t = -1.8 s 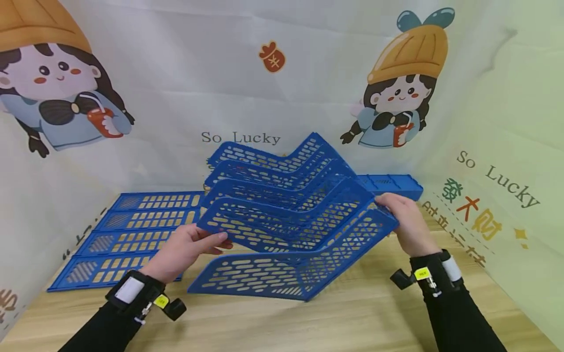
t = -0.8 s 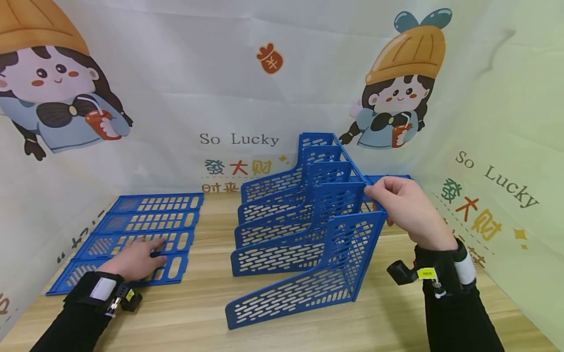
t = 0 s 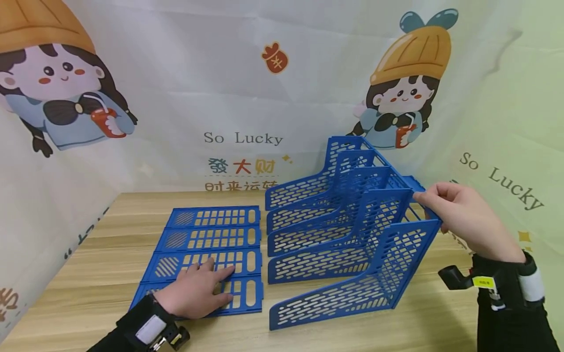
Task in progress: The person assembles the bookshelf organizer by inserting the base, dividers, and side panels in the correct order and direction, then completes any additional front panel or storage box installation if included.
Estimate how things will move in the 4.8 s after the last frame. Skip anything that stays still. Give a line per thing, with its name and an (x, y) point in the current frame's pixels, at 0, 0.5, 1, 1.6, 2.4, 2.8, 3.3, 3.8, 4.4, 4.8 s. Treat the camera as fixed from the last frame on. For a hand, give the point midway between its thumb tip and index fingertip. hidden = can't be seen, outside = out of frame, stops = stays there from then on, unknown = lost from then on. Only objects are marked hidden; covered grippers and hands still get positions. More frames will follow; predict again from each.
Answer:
left hand: (232, 273) (229, 252) (231, 258) stops
right hand: (402, 201) (376, 130) (269, 134) (281, 186) (265, 182) (262, 208) (265, 202) (271, 186) (277, 183) (268, 186)

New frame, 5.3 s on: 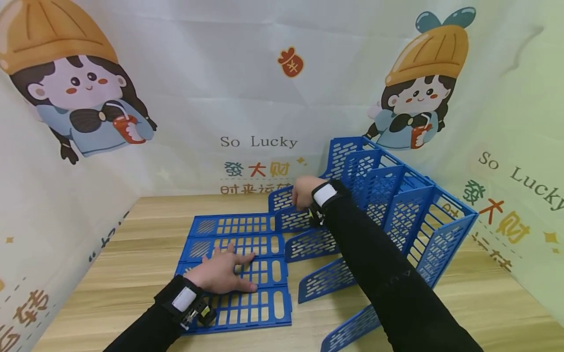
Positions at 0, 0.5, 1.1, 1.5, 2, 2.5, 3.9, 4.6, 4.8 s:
blue mesh divider and back panel assembly: (374, 233) (373, 232) (372, 231) (367, 233) (366, 232) (367, 230) (361, 231) (358, 228) (357, 229)
right hand: (289, 206) (279, 211) (285, 226) (276, 229) (276, 230) (285, 265) (283, 231) (281, 218) (280, 223)

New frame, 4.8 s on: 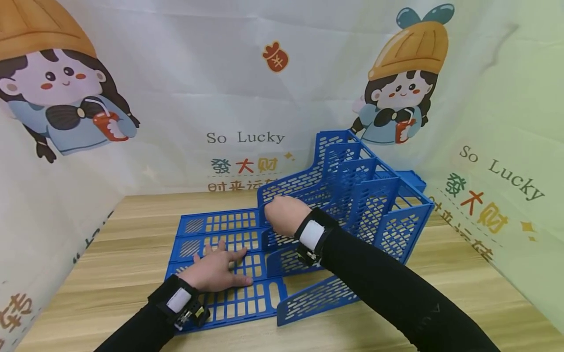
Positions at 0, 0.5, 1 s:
right hand: (268, 219) (282, 288) (284, 283)

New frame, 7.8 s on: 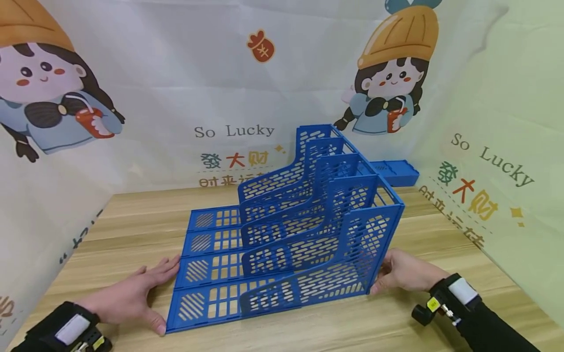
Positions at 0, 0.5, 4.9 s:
blue mesh divider and back panel assembly: (321, 218) (303, 224) hidden
flat blue slotted base panel: (234, 260) (234, 258) (248, 266)
left hand: (178, 286) (179, 286) (197, 269)
right hand: (351, 274) (334, 279) unknown

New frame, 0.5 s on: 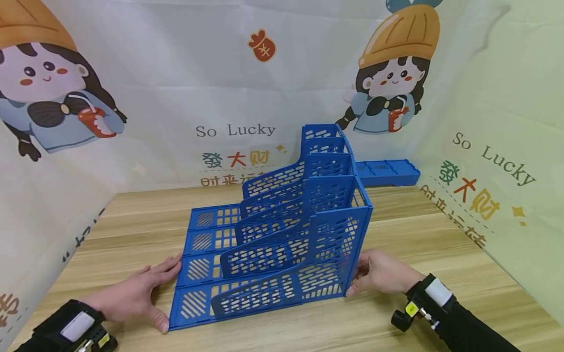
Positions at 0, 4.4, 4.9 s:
flat blue slotted base panel: (235, 257) (249, 265) (250, 266)
left hand: (180, 285) (198, 268) (198, 268)

